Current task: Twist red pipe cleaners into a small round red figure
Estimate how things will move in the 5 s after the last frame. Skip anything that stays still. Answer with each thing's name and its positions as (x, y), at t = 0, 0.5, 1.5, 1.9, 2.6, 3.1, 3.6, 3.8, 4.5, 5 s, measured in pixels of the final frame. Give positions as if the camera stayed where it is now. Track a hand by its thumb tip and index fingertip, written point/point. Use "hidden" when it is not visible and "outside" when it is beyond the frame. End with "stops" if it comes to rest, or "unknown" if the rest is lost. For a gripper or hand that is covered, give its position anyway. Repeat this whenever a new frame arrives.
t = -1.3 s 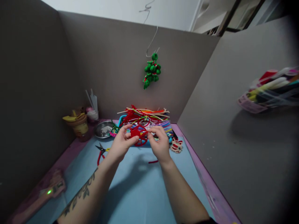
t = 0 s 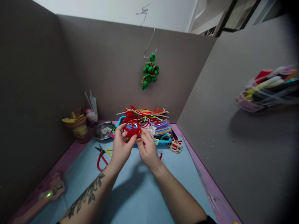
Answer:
round red pipe cleaner figure: (133, 131) (133, 132) (132, 132) (134, 133) (139, 136) (137, 136) (135, 135) (133, 133) (129, 130) (131, 132)
left hand: (137, 134)/(127, 125) (135, 133)/(127, 126) (135, 133)/(128, 125) (137, 134)/(129, 126) (142, 138)/(135, 129) (142, 139)/(134, 128) (139, 136)/(131, 127) (137, 134)/(129, 126) (133, 132)/(124, 123) (135, 133)/(127, 124)
right hand: (137, 139)/(135, 131) (137, 143)/(136, 144) (139, 141)/(138, 144) (146, 137)/(141, 132) (145, 135)/(144, 138) (143, 136)/(142, 137) (143, 139)/(138, 140) (143, 142)/(139, 137) (136, 143)/(136, 144) (139, 140)/(140, 138)

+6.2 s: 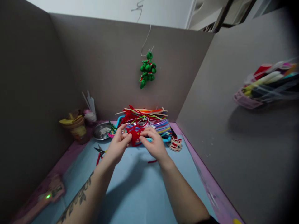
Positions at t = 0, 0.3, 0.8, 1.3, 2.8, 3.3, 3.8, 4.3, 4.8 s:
left hand: (133, 134)/(128, 125) (134, 134)/(129, 125) (133, 133)/(128, 127) (135, 135)/(126, 128) (136, 135)/(126, 123) (133, 134)/(119, 122) (132, 132)/(121, 122) (133, 134)/(123, 120) (132, 133)/(122, 123)
right hand: (141, 136)/(139, 138) (138, 138)/(140, 140) (137, 138)/(136, 137) (137, 139)/(135, 140) (142, 135)/(141, 137) (139, 136)/(138, 140) (144, 134)/(143, 131) (144, 135)/(141, 134) (144, 136)/(139, 132)

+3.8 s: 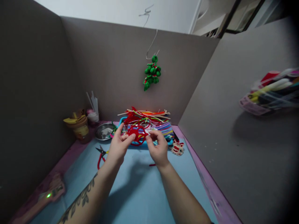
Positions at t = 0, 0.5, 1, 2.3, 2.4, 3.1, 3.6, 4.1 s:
left hand: (136, 133)/(124, 123) (136, 135)/(126, 121) (136, 135)/(126, 124) (140, 138)/(130, 127) (140, 138)/(130, 127) (139, 138)/(130, 126) (137, 136)/(126, 125) (139, 138)/(130, 126)
right hand: (147, 136)/(147, 133) (148, 137)/(144, 136) (148, 138)/(142, 134) (148, 137)/(145, 138) (148, 137)/(145, 138) (148, 138)/(145, 139) (151, 141)/(147, 142) (150, 142)/(148, 141)

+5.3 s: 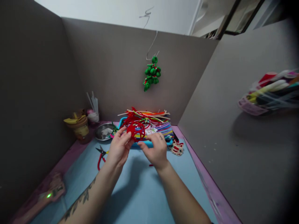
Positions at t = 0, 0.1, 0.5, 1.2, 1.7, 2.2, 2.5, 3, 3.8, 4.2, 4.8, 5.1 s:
round red pipe cleaner figure: (134, 131) (134, 131) (133, 131) (135, 132) (138, 135) (139, 135) (139, 135) (141, 135) (140, 135) (139, 136) (138, 136) (135, 135)
left hand: (131, 132)/(126, 128) (132, 132)/(126, 128) (133, 132)/(125, 128) (136, 135)/(128, 129) (139, 137)/(129, 130) (141, 140)/(131, 127) (140, 140)/(127, 124) (141, 142)/(126, 121) (139, 141)/(111, 118) (141, 141)/(113, 118) (141, 141)/(114, 119) (138, 139)/(111, 119)
right hand: (141, 142)/(146, 141) (139, 140)/(143, 141) (140, 143)/(141, 147) (145, 140)/(142, 136) (145, 139)/(142, 137) (145, 139)/(145, 142) (145, 139)/(144, 142) (147, 138)/(146, 141) (146, 140)/(145, 144) (145, 141)/(144, 143) (143, 142)/(142, 143) (143, 141)/(141, 140)

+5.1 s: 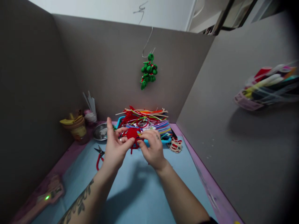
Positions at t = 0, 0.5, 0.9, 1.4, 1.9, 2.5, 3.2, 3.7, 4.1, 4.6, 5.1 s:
left hand: (135, 138)/(107, 119) (135, 137)/(106, 120) (135, 137)/(107, 120) (136, 137)/(106, 120) (134, 136)/(107, 123) (133, 135)/(110, 125) (131, 134)/(106, 121) (136, 136)/(117, 123) (135, 134)/(126, 126) stops
right hand: (140, 140)/(139, 139) (141, 139)/(137, 138) (141, 139)/(137, 138) (138, 139)/(136, 140) (140, 139)/(138, 136) (135, 146)/(132, 143) (139, 140)/(139, 135) (139, 137)/(140, 137) stops

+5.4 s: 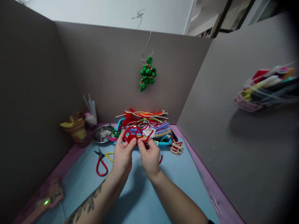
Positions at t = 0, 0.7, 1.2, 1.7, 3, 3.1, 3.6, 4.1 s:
left hand: (137, 138)/(125, 129) (135, 136)/(126, 129) (137, 141)/(115, 124) (137, 141)/(128, 129) (136, 139)/(127, 127) (136, 139)/(127, 127) (135, 139)/(127, 128) (137, 140)/(128, 130)

